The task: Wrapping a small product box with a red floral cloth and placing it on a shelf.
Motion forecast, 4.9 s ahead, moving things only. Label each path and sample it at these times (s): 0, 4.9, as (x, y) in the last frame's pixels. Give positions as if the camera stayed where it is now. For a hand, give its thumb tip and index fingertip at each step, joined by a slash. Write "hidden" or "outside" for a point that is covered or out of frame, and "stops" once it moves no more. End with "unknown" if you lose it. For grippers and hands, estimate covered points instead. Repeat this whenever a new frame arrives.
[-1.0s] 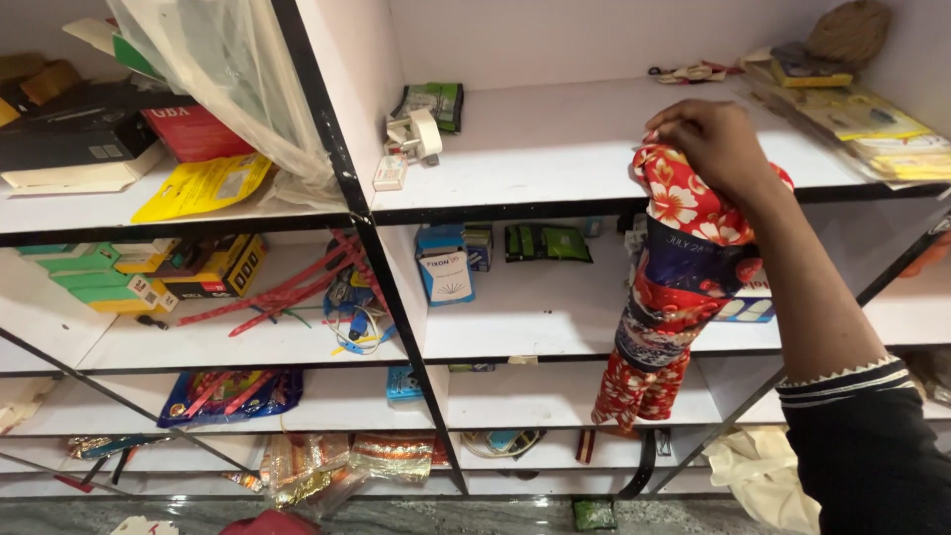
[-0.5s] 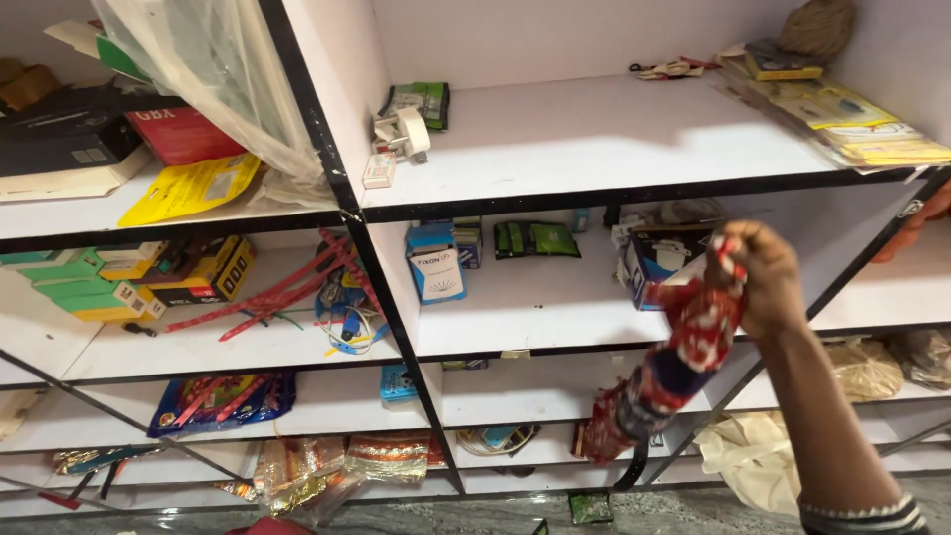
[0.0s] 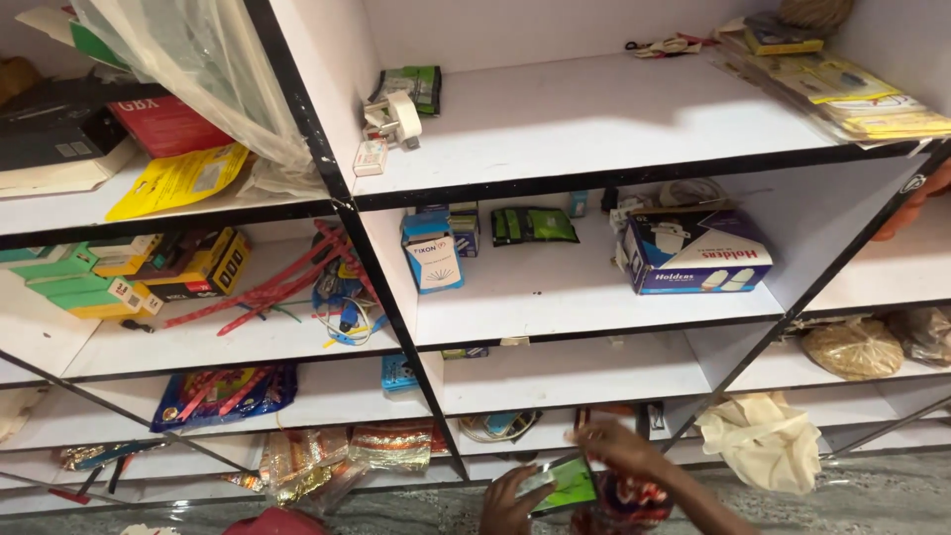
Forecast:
small teal product box: (578, 204) outside
left hand: (524, 498)/(555, 484) outside

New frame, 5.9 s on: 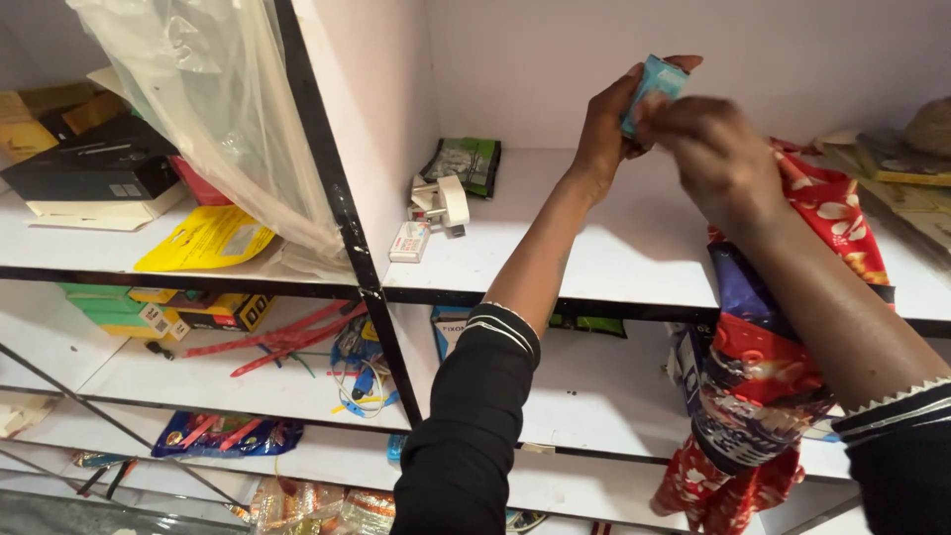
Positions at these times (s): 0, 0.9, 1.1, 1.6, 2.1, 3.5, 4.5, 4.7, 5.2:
small teal product box: (652, 95) (638, 111) (644, 104) (652, 109) (648, 97) (645, 111) (656, 101) (657, 93) (643, 105)
left hand: (636, 62)/(694, 63) (622, 62)/(686, 86) (610, 58)/(688, 83) (616, 56)/(699, 82) (616, 48)/(688, 71) (634, 61)/(674, 71) (656, 77)/(669, 75) (639, 65)/(683, 83) (630, 65)/(658, 104)
right hand: (673, 126)/(655, 124) (665, 130)/(647, 116) (661, 137)/(638, 121) (677, 134)/(658, 118) (687, 122)/(665, 107) (668, 131)/(652, 124) (694, 115)/(677, 108) (665, 146)/(642, 136) (672, 132)/(654, 120)

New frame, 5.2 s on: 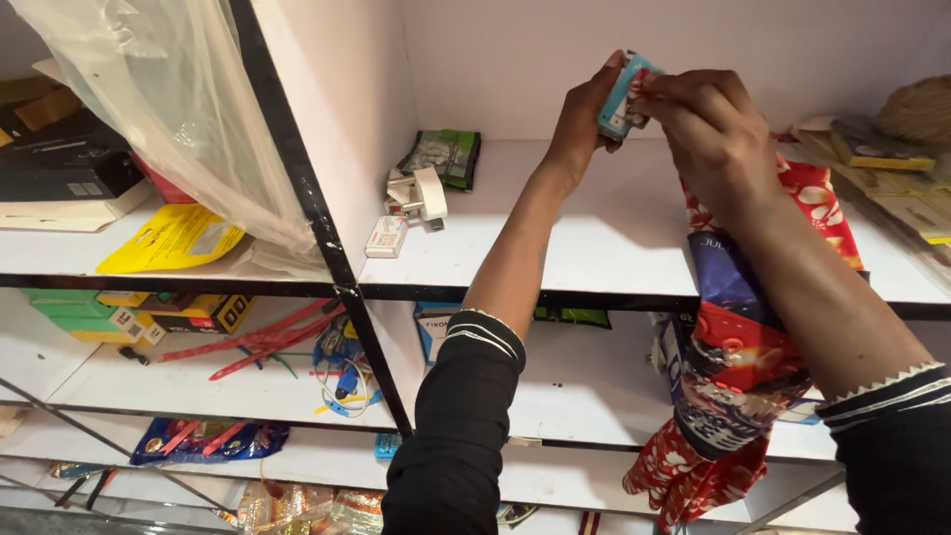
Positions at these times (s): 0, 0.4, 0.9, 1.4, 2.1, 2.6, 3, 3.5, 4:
left hand: (613, 56)/(642, 95) (639, 57)/(657, 75) (624, 52)/(654, 69) (613, 55)/(654, 93) (644, 60)/(659, 75) (639, 60)/(657, 76) (633, 56)/(668, 76) (628, 54)/(654, 72) (620, 52)/(666, 81)
right hand: (657, 123)/(638, 110) (670, 110)/(653, 107) (657, 129)/(635, 120) (660, 117)/(649, 114) (659, 118)/(643, 115) (637, 138)/(633, 124) (642, 125)/(633, 116) (649, 126)/(648, 125) (649, 130)/(630, 119)

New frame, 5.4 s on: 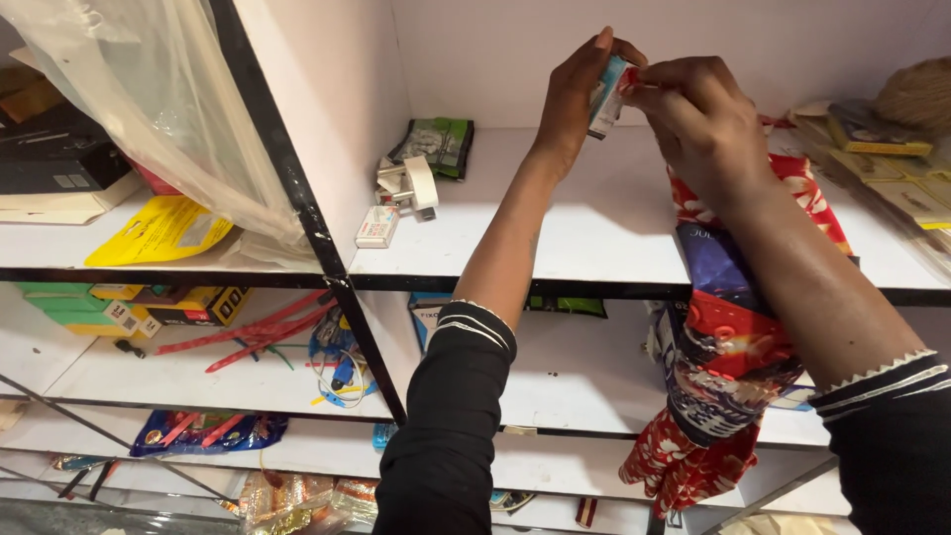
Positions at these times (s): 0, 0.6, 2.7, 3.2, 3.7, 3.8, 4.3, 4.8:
red floral patterned cloth: (728, 330) (727, 328) (726, 315) (728, 317) (715, 301) (721, 310) (717, 315) (722, 323)
small teal product box: (609, 95) (606, 76) (649, 56) (652, 54) (644, 64) (635, 72) (637, 66) (626, 72)
left hand: (603, 37)/(638, 65) (575, 27)/(635, 63) (642, 471)/(673, 483) unknown
right hand: (633, 112)/(626, 107) (617, 129)/(610, 109) (640, 110)/(654, 38) (647, 110)/(659, 38) (646, 106)/(660, 47) (649, 115)/(658, 72) (625, 125)/(665, 61) (652, 91)/(648, 75)

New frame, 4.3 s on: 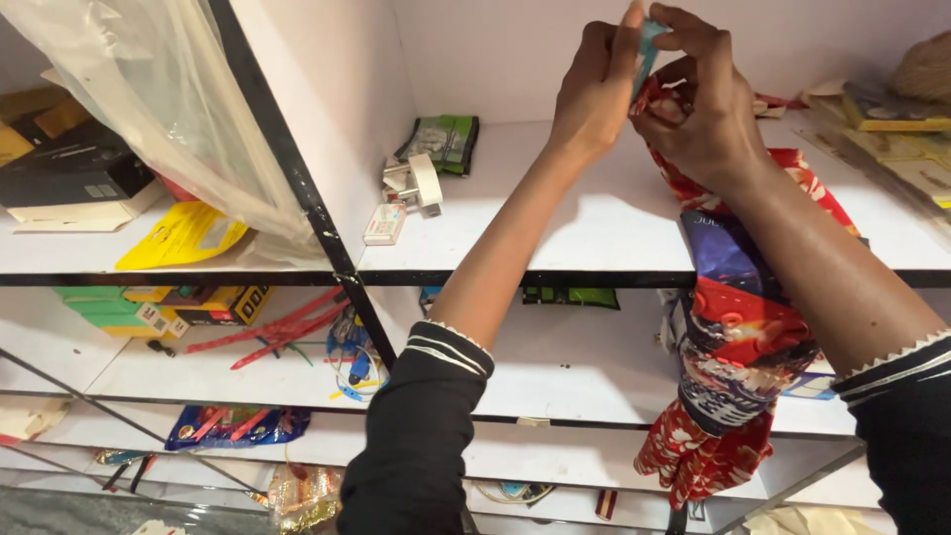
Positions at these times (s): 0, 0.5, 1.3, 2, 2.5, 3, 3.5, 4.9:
small teal product box: (645, 53) (635, 60) (632, 63) (623, 66) (639, 74) stops
left hand: (636, 19)/(629, 45) (601, 20)/(632, 37) (610, 32)/(632, 50) (600, 33)/(625, 48) (620, 34)/(643, 52) (631, 35)/(675, 32) (616, 37)/(675, 52) (624, 33)/(657, 41)
right hand: (635, 114)/(673, 46) (661, 78)/(656, 62) (645, 100)/(637, 101) (639, 107)/(637, 111) (658, 84)/(650, 86) (653, 92)/(651, 84) (633, 115)/(621, 105) (662, 86)/(653, 85)

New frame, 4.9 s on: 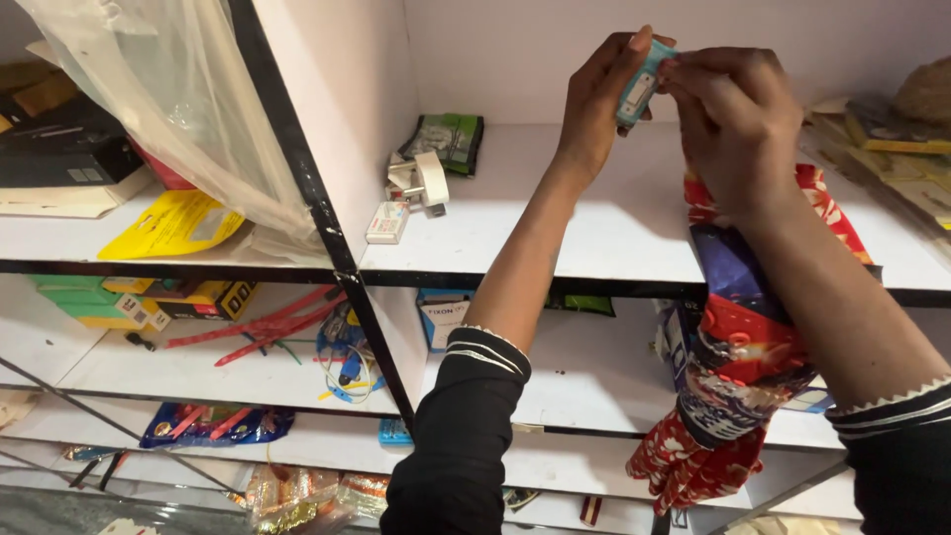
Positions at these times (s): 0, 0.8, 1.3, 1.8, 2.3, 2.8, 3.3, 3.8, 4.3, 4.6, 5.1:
red floral patterned cloth: (736, 327) (733, 325) (737, 312) (735, 304) (731, 302) (732, 300) (723, 296) (729, 301) (721, 293) (723, 287) (731, 289)
small teal product box: (642, 82) (643, 68) (650, 69) (654, 62) (656, 71) (653, 58) (654, 64) (652, 52) (639, 58) (640, 67) (628, 39)
left hand: (637, 37)/(668, 47) (605, 31)/(665, 50) (663, 86)/(664, 34) (656, 84)/(666, 30) (656, 92)/(669, 38) (654, 88)/(664, 31) (651, 89)/(665, 32) (649, 83)/(661, 24) (620, 33)/(645, 31) (631, 38)/(648, 48) (608, 16)/(634, 7)
right hand: (673, 93)/(664, 91) (643, 110)/(631, 103) (706, 55)/(701, 49) (677, 73)/(674, 62) (681, 68)/(678, 57) (680, 79)/(673, 77) (679, 70)/(674, 60) (665, 83)/(661, 74) (680, 66)/(685, 59) (677, 64)/(675, 49) (680, 68)/(680, 63)

